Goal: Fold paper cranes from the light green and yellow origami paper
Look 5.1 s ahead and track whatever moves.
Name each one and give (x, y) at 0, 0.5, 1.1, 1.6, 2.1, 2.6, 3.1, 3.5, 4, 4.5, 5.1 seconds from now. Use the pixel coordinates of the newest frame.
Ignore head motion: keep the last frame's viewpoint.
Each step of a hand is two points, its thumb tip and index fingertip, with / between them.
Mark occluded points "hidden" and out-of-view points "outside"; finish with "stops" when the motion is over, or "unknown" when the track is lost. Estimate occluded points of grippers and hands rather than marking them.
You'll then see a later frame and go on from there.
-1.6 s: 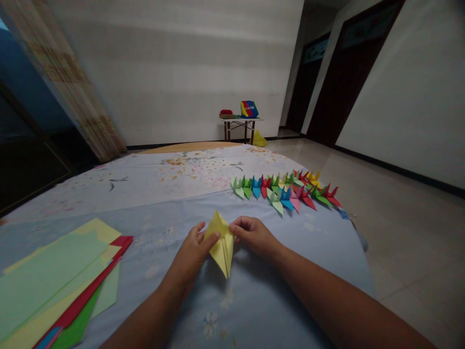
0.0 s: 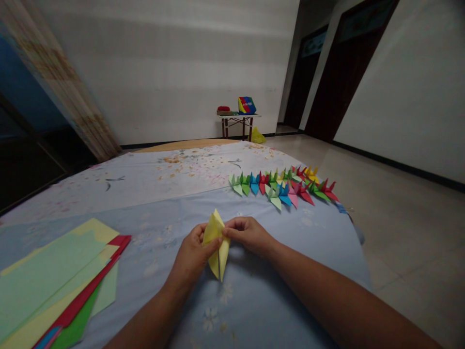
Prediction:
yellow folded origami paper: (217, 242) (221, 252) (224, 255) (227, 260) (215, 243) (215, 241) (225, 237) (223, 239) (220, 241) (217, 249) (221, 242)
left hand: (225, 237)/(218, 227) (229, 245)/(223, 228) (231, 248)/(223, 226) (235, 254)/(228, 231) (224, 236)/(214, 222) (222, 231)/(214, 222) (217, 225)/(214, 214) (220, 227)/(214, 219) (212, 225)/(210, 223) (212, 224)/(210, 222) (199, 219)/(208, 218)
right hand: (222, 232)/(222, 235) (223, 233)/(226, 235) (224, 229)/(225, 229) (228, 221)/(228, 223) (221, 231)/(227, 228) (221, 234)/(225, 226) (228, 227)/(229, 216) (226, 232)/(225, 219) (224, 235)/(223, 221) (223, 243)/(217, 228) (224, 234)/(223, 220)

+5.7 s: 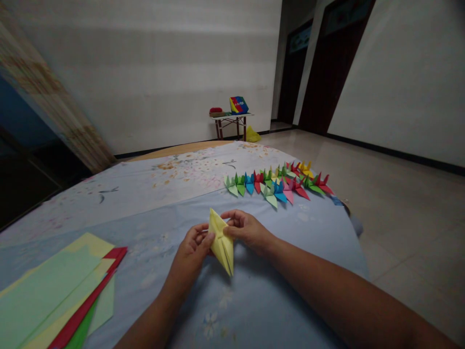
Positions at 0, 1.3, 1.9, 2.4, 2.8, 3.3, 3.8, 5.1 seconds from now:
yellow folded origami paper: (222, 241) (219, 248) (221, 253) (221, 253) (221, 253) (221, 252) (223, 250) (224, 249)
left hand: (216, 233)/(214, 227) (219, 239)/(210, 230) (218, 244)/(212, 241) (215, 260)/(221, 252) (215, 270)/(225, 255) (218, 274)/(227, 256) stops
right hand: (222, 231)/(221, 220) (219, 240)/(217, 224) (225, 243)/(221, 231) (226, 245)/(223, 243) (225, 250)/(222, 246) (224, 251)/(221, 247) (223, 233)/(219, 225) (221, 221)/(219, 221)

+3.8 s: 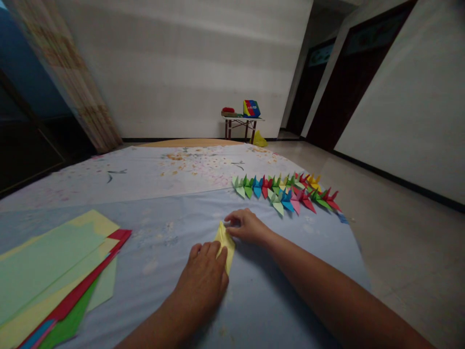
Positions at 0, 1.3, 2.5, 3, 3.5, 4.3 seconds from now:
left hand: (223, 271)/(230, 256) (223, 272)/(231, 255) (221, 264)/(226, 241) (218, 263)/(223, 240) (217, 260)/(222, 241) (211, 271)/(225, 251)
right hand: (228, 232)/(224, 224) (227, 220)/(224, 220) (230, 238)/(225, 234) (228, 252)/(226, 235) (226, 255)/(226, 234) (230, 249)/(224, 237)

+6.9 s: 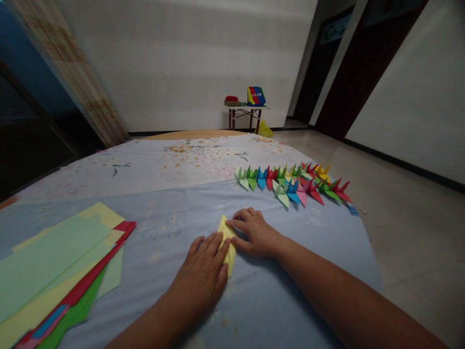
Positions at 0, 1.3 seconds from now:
right hand: (232, 242)/(225, 225) (226, 234)/(218, 224)

